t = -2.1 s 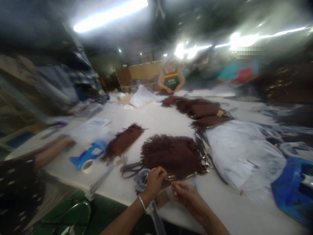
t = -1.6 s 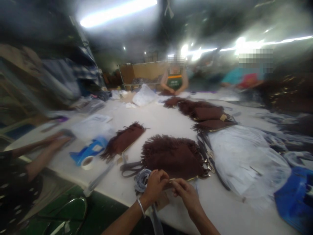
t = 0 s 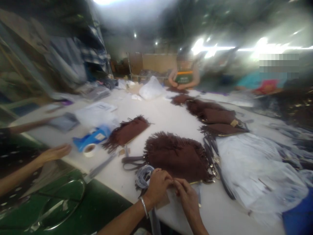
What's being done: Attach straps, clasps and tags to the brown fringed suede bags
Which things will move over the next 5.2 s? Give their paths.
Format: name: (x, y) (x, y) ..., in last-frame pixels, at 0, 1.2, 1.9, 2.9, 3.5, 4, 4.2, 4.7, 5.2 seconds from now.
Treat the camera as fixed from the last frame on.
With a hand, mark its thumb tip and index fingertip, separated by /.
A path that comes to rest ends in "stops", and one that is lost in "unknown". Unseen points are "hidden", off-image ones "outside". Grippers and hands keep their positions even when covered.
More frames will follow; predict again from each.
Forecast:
brown fringed suede bag: (177, 160) (176, 159) (176, 159) (178, 165) (178, 165) (178, 165) (178, 165) (181, 163) (185, 161)
coiled gray wrapped strap: (144, 176) (144, 176) (144, 176) (147, 177) (141, 184) (178, 226) (193, 231) outside (184, 186)
left hand: (170, 178)/(172, 182) (172, 184)/(172, 185) (171, 187)/(171, 185) (142, 175)/(142, 169) (139, 182)/(138, 177) (170, 218)/(164, 217) (172, 198)/(169, 202) (166, 181)/(167, 181) (169, 177)/(169, 178)
right hand: (176, 181)/(174, 182) (172, 182)/(176, 186) (172, 180)/(177, 184) (179, 200)/(179, 202) (174, 214)/(174, 217) (188, 227)/(182, 208) (199, 225)/(193, 214) (208, 233)/(198, 211) (189, 177)/(186, 174)

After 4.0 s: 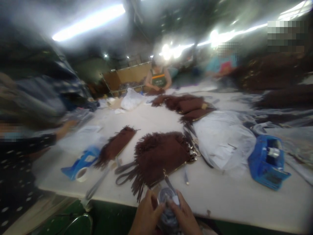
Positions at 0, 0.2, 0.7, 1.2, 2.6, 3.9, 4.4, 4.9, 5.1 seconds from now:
brown fringed suede bag: (160, 159) (160, 159) (162, 153) (162, 150) (160, 152) (159, 160) (151, 153) (112, 142) (105, 143)
coiled gray wrapped strap: (167, 204) (182, 203) (185, 203) (169, 171) hidden hidden hidden hidden hidden
left hand: (158, 200)/(155, 202) (157, 184)/(157, 188) (155, 173)/(156, 173) (154, 168)/(155, 170) (183, 160)/(190, 155) (136, 169)/(140, 171) (132, 170)/(142, 176) unknown
right hand: (171, 199)/(169, 189) (182, 195)/(180, 191) (187, 197)/(180, 185) (170, 162)/(169, 161) (188, 166)/(188, 161) (177, 163)/(181, 164) (158, 157)/(161, 156) (117, 142)/(125, 142) (118, 143)/(121, 142)

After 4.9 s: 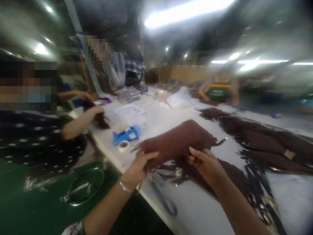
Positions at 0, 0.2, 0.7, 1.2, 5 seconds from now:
brown fringed suede bag: (176, 142) (160, 135) (152, 144) (147, 144) (152, 142)
right hand: (192, 150)/(196, 154) (175, 144)/(176, 143) (173, 170)/(170, 170) (191, 202)/(188, 194) unknown

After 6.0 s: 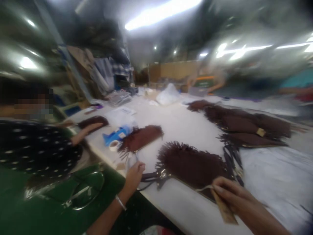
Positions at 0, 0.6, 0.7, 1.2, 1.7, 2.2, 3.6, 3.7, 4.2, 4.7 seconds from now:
brown cardboard hang tag: (224, 209) (188, 194) (186, 193) (171, 195) (182, 190) (187, 192) (181, 191) stops
dark wrist strap with gold clasp: (148, 182) (148, 182) (148, 182) (148, 182) (144, 181) (141, 181) (146, 197) (146, 197) (150, 197) (149, 200)
left hand: (146, 164)/(148, 165) (164, 191)/(166, 196) (162, 191)/(165, 194) (168, 188)/(167, 198) (168, 177)/(169, 176) (162, 173)/(163, 175) (164, 176)/(168, 173) (164, 174)/(168, 173) (164, 172)/(167, 172) (163, 169)/(163, 172)
right hand: (217, 188)/(215, 190) (182, 183)/(182, 185) (183, 186)/(181, 189) (168, 192)/(167, 195) (177, 171)/(176, 174) (177, 169)/(177, 173) (172, 169)/(171, 172) (172, 169)/(171, 172) (171, 171)/(170, 174) (170, 171)/(168, 173)

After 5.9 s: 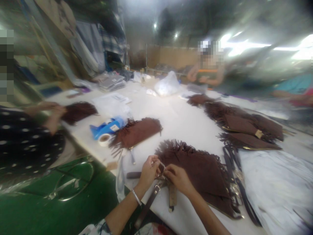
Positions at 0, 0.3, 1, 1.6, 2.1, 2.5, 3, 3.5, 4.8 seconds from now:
brown cardboard hang tag: (172, 196) (172, 195) (166, 189) (167, 184) (165, 182) (164, 181) (165, 180) (161, 174) (154, 160)
dark wrist strap with gold clasp: (148, 205) (148, 206) (147, 207) (146, 208) (142, 211) (140, 208) (141, 206) (143, 205) (151, 202)
left hand: (161, 164)/(160, 161) (164, 174)/(163, 176) (161, 178)/(164, 177) (162, 187)/(166, 175) (163, 185)/(164, 186) (166, 182)/(166, 183) (165, 183)/(165, 184) (161, 175)/(159, 176) (160, 182)/(159, 175)
right hand: (167, 171)/(165, 174) (167, 172)/(167, 175) (171, 187)/(166, 178) (170, 184)/(169, 187) (167, 183)/(162, 185) (172, 181)/(169, 183) (173, 182)/(171, 186) (175, 185)/(174, 190) (173, 168)/(172, 167)

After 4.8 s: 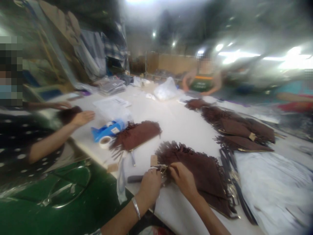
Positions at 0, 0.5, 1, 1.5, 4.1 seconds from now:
dark wrist strap with gold clasp: (152, 202) (140, 154) (152, 153) (151, 154) hidden
left hand: (160, 182)/(159, 176) (154, 162)/(158, 158) (158, 172)/(158, 165) (165, 176)/(169, 174) unknown
right hand: (173, 168)/(171, 167) (174, 182)/(165, 176) (172, 163)/(173, 167) (170, 169)/(171, 165) outside

